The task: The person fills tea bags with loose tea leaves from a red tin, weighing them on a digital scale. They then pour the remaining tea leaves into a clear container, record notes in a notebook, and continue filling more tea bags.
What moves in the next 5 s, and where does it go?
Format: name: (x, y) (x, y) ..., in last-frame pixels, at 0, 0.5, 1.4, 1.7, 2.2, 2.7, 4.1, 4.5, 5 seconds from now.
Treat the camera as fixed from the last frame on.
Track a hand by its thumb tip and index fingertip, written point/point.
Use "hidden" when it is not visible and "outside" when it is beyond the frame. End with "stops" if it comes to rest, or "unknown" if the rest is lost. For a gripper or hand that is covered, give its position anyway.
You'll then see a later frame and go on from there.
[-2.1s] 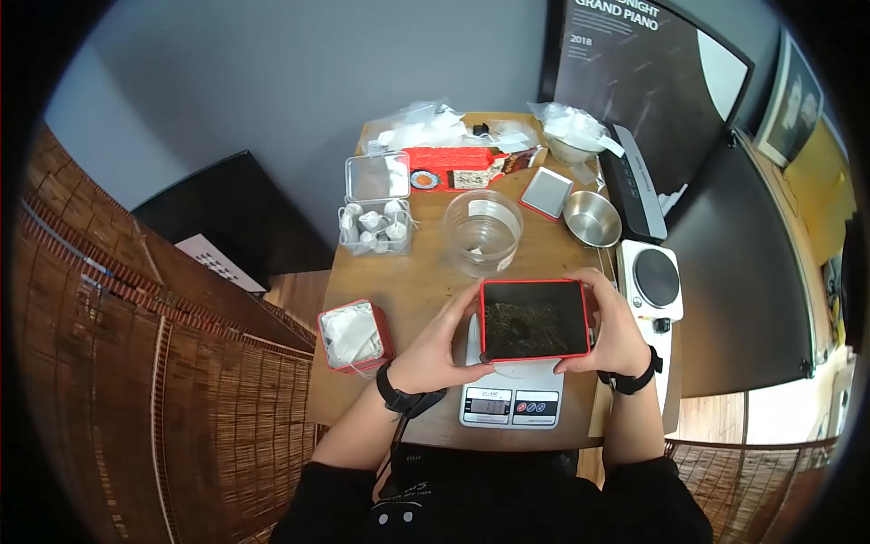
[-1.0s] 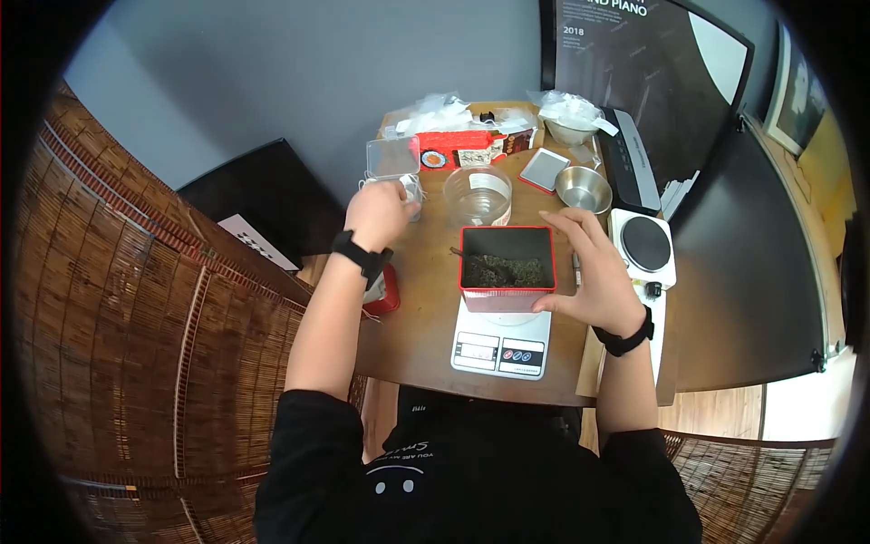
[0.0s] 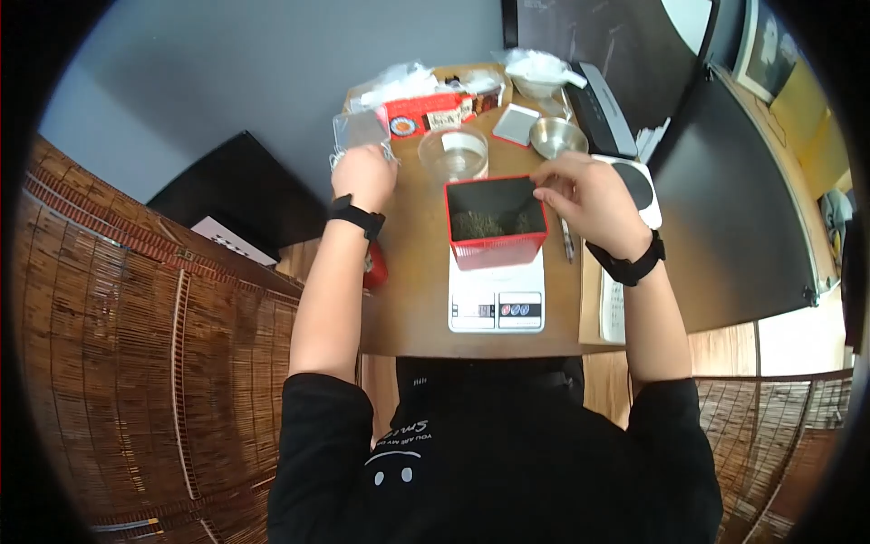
white drawstring tea bag: hidden hidden hidden hidden hidden (404, 113) (474, 185) (476, 204) (471, 174)
left hand: (391, 166)/(377, 168) (469, 279)/(434, 202) (391, 207)/(388, 186) (377, 157)/(373, 162) (370, 156)/(370, 161) (389, 111)/(379, 111) (481, 195)/(467, 172) (477, 214)/(457, 197) (485, 190)/(476, 169)
right hand: (544, 194)/(541, 176) (547, 336)/(547, 298) (544, 318)/(546, 265) (627, 243)/(634, 197) (633, 200)/(643, 163) (591, 159)/(598, 123) (482, 187)/(489, 167) (484, 202)/(496, 188) (486, 182)/(496, 169)

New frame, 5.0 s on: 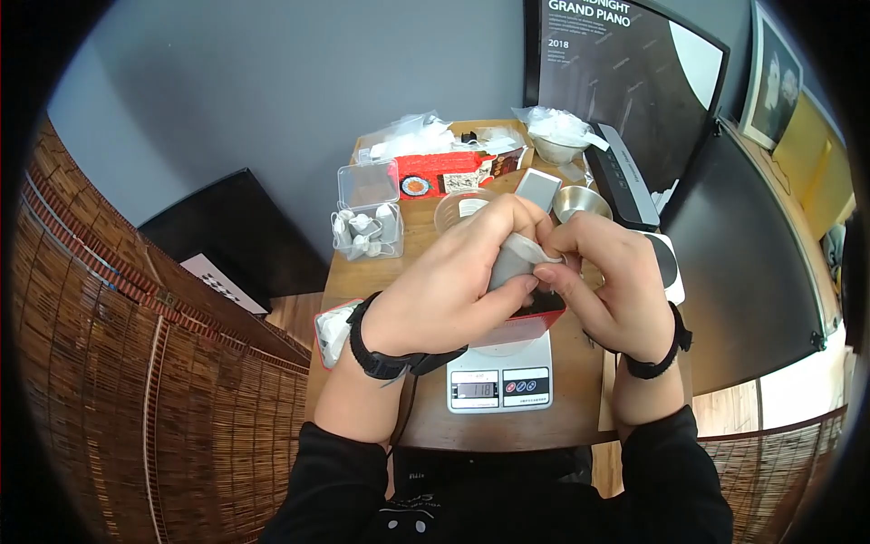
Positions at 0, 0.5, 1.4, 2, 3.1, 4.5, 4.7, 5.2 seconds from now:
white drawstring tea bag: (518, 262) (492, 244) (498, 273) (509, 288) (494, 287) (511, 263) (508, 267) (504, 265)
left hand: (532, 282)/(528, 257) (495, 271)/(497, 229) (493, 282)/(505, 241) (480, 264)/(482, 251) (494, 282)/(485, 260) (494, 252)/(492, 242) (494, 260)/(489, 249) (503, 258)/(492, 243)
right hand: (535, 273)/(549, 257) (522, 271)/(533, 242) (523, 264)/(530, 250) (529, 268)/(535, 260) (518, 266)/(513, 255) (535, 273)/(524, 249) (535, 271)/(521, 255) (529, 277)/(525, 254)

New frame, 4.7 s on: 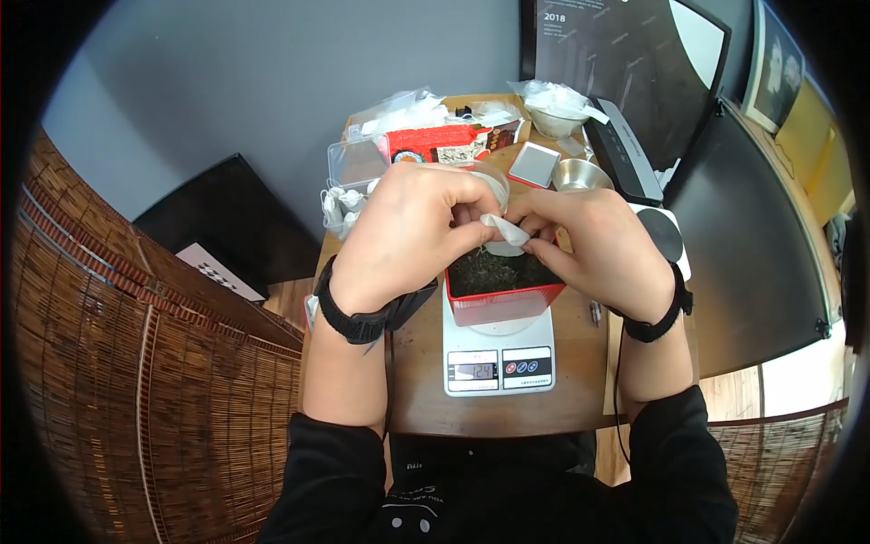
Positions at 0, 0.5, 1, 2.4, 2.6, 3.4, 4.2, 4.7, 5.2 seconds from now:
white drawstring tea bag: (504, 235) (495, 235) (489, 227) (487, 233) (483, 226) (485, 207) (484, 236) (490, 264) (517, 245)
left hand: (489, 228)/(482, 215) (497, 225)/(485, 208) (497, 218)/(491, 214) (491, 223)/(481, 212) (482, 208)/(470, 204) (459, 193)/(455, 189) (453, 210)/(460, 201) (482, 236)/(477, 226) (493, 234)/(504, 222)
right hand: (534, 240)/(518, 222) (528, 247)/(522, 221) (530, 241)/(524, 208) (529, 235)/(521, 193) (530, 243)/(516, 187) (539, 216)/(530, 201) (541, 245)/(533, 239) (525, 254)/(527, 231) (527, 264)/(548, 256)

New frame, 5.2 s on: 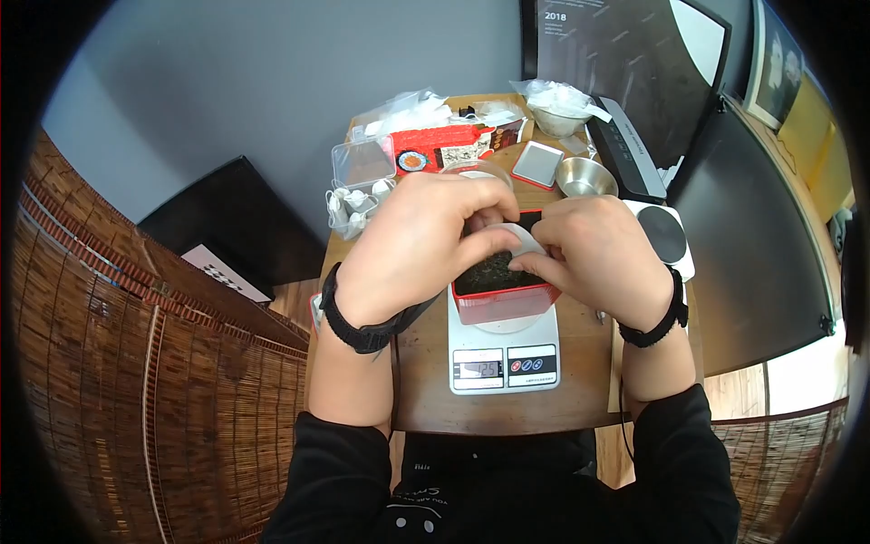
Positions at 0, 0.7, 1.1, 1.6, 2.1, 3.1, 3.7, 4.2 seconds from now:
white drawstring tea bag: (519, 242) (336, 206) (334, 308) (353, 317) (323, 318) stops
white drawstring tea bag: hidden hidden hidden hidden hidden (538, 222) (531, 217) (521, 233)
left hand: (497, 232)/(507, 220) (345, 155)/(351, 150) (324, 305)/(312, 304) (357, 320)/(353, 309) (352, 202)/(347, 186) (521, 212)/(518, 193) (508, 201)/(506, 190) (505, 204)/(497, 188)
right hand: (531, 261)/(551, 254) (549, 254)/(556, 233) (575, 265)/(576, 238) (607, 282)/(615, 255) (616, 295)/(625, 264) (560, 225)/(558, 199) (567, 205)/(572, 187) (616, 171)/(610, 153)

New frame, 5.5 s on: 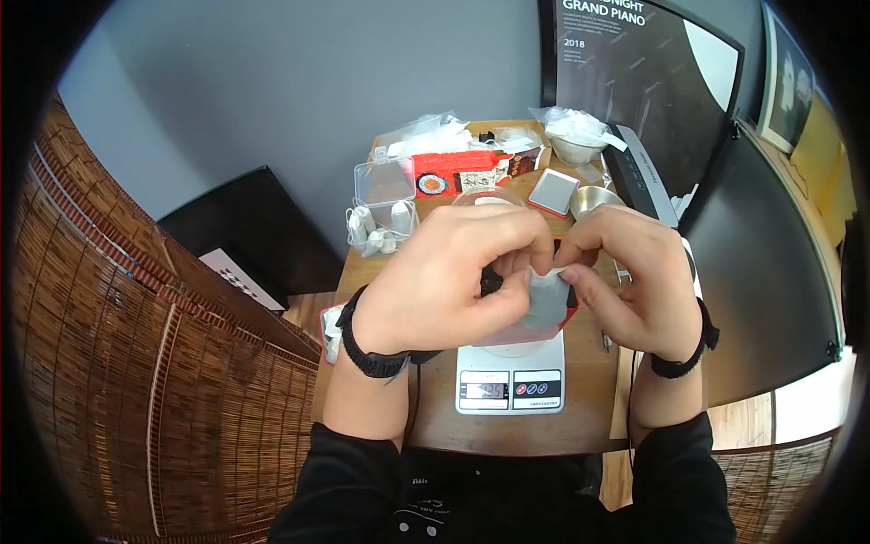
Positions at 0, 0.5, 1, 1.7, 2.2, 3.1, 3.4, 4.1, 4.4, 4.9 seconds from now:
white drawstring tea bag: (544, 299) (546, 294) (527, 304) (527, 300) (535, 328) (542, 289) (520, 252) (516, 272) (521, 271) (521, 267)
left hand: (516, 276)/(526, 264) (545, 292)/(538, 242) (528, 277)/(524, 260) (533, 270)/(534, 259) (502, 309)/(510, 295) (534, 319)/(543, 242) (485, 272)/(502, 236) (504, 279)/(508, 246) (498, 263)/(494, 240) (496, 258)/(495, 239)
right hand: (570, 274)/(571, 259) (561, 286)/(579, 264) (558, 292)/(578, 266) (560, 288)/(580, 268) (550, 311)/(578, 288) (556, 301)/(580, 280) (566, 281)/(583, 261) (538, 273)/(540, 254) (546, 261)/(554, 251) (544, 260)/(555, 253)

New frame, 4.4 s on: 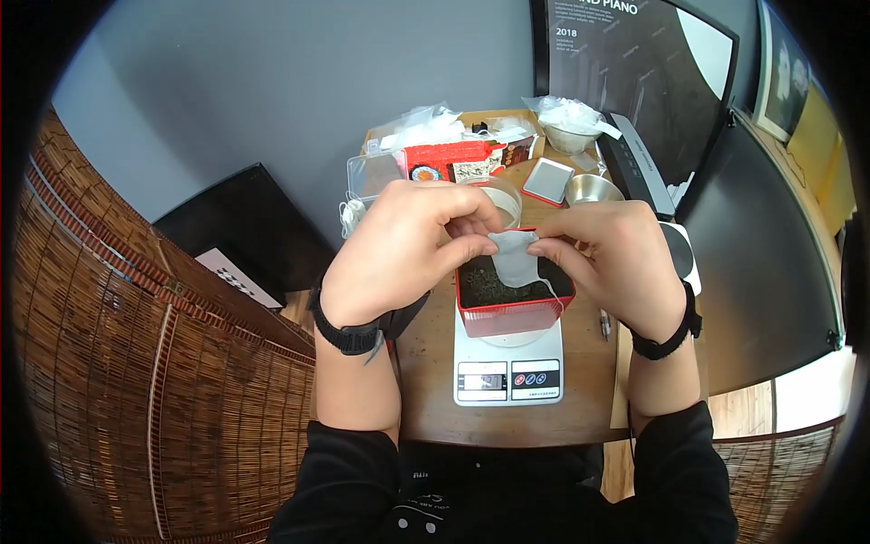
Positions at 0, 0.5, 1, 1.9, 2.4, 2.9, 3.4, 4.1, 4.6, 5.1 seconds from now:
white drawstring tea bag: (515, 258) (515, 254) (506, 252) (509, 258) (518, 248) (526, 255) (538, 259) (334, 328) (352, 333) (352, 333)
left hand: (491, 251)/(487, 228) (489, 246)/(488, 227) (481, 240)/(475, 229) (487, 241)/(477, 235) (506, 244)/(505, 223) (504, 243)/(499, 232) (522, 252)/(518, 241) (323, 314)/(316, 318) (320, 313)/(324, 309) (352, 212)/(336, 213)
right hand: (540, 248)/(548, 238) (538, 247)/(550, 240) (541, 246)/(552, 241) (546, 260)/(516, 198) (542, 240)/(530, 205) (544, 244)/(547, 225) (550, 251)/(535, 223) (579, 265)/(573, 236) (598, 281)/(595, 253) (625, 313)/(637, 287)

